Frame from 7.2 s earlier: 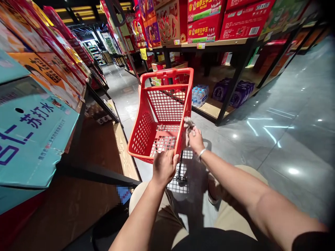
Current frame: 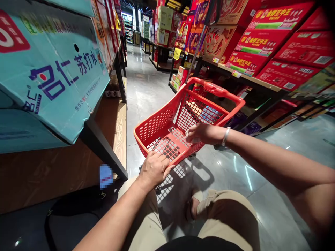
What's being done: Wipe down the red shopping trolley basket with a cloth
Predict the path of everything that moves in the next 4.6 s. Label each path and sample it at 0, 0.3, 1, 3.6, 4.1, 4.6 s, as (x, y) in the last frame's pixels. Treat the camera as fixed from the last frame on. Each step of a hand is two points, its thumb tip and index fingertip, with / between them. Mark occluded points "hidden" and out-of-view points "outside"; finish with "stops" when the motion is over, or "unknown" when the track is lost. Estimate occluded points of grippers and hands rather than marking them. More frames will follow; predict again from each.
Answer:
red shopping trolley: (181, 127) (184, 127) (188, 128) (187, 127) (185, 127) (185, 130)
beige cleaning cloth: (189, 135) (223, 113) (223, 115) (222, 143) (238, 135) (260, 124)
left hand: (173, 164)/(166, 167) (170, 163)/(172, 155) (181, 149)/(178, 143) (201, 133)/(196, 134) (199, 134)/(195, 134) (198, 137)/(194, 137)
right hand: (194, 141)/(190, 145) (219, 116)/(215, 115) (221, 119)/(216, 116) (212, 145)/(219, 141) unknown

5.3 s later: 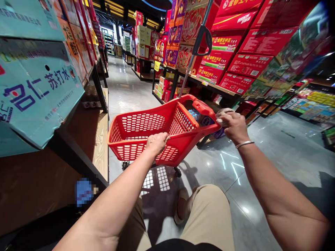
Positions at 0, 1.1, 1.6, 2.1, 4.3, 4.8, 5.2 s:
red shopping trolley: (158, 132) (160, 132) (160, 134) (160, 134) (158, 144) (161, 142) (159, 141)
beige cleaning cloth: (222, 119) (189, 156) (197, 158) (206, 161) hidden (182, 122) (186, 126)
left hand: (168, 138)/(166, 140) (183, 136)/(177, 139) (182, 139)/(176, 141) (182, 139)/(175, 141) (194, 155)/(187, 155) (192, 153)/(185, 152) (187, 148)/(182, 148)
right hand: (221, 125)/(216, 120) (192, 152)/(195, 149) unknown

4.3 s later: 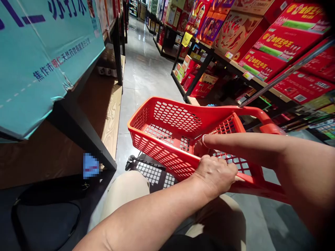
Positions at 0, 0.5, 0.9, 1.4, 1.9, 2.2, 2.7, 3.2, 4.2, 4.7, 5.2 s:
red shopping trolley: (186, 143) (191, 142) (190, 141) (195, 139) (198, 134) (209, 136) (212, 131) (219, 130) (224, 133) (227, 129) (226, 128)
beige cleaning cloth: hidden (221, 122) (234, 132) (265, 155) (313, 151) (294, 144) (293, 158) (275, 116) (292, 151) (245, 112) hidden
left hand: (242, 178)/(226, 172) (239, 173)/(223, 166) (231, 163)/(218, 157) (227, 156)/(214, 150) (222, 146)/(209, 145) (242, 157)/(243, 142) (235, 147)/(231, 140) (234, 145)/(225, 139) (231, 147)/(223, 143) (235, 153)/(221, 145) (238, 155)/(222, 147)

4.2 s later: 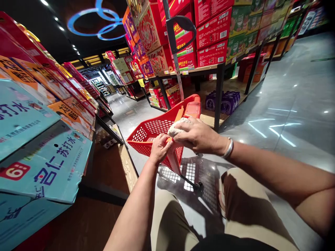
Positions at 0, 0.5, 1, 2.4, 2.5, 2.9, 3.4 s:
beige cleaning cloth: (178, 128) (178, 110) hidden (188, 153) (189, 149) (194, 128) (197, 100)
left hand: (172, 140)/(173, 140) (173, 144)/(172, 142) (172, 144)/(172, 143) (179, 148)/(180, 145) (178, 149)/(179, 146) (196, 146)/(185, 141) (186, 153)/(180, 149)
right hand: (177, 142)/(173, 140) (181, 105)/(178, 105) unknown

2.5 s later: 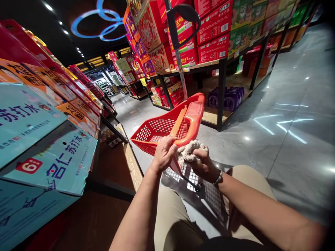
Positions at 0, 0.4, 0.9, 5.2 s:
beige cleaning cloth: (189, 145) (193, 124) (197, 96) hidden
left hand: (177, 145)/(179, 142) (195, 142)/(185, 137) (185, 149)/(179, 145) (177, 146)/(165, 141)

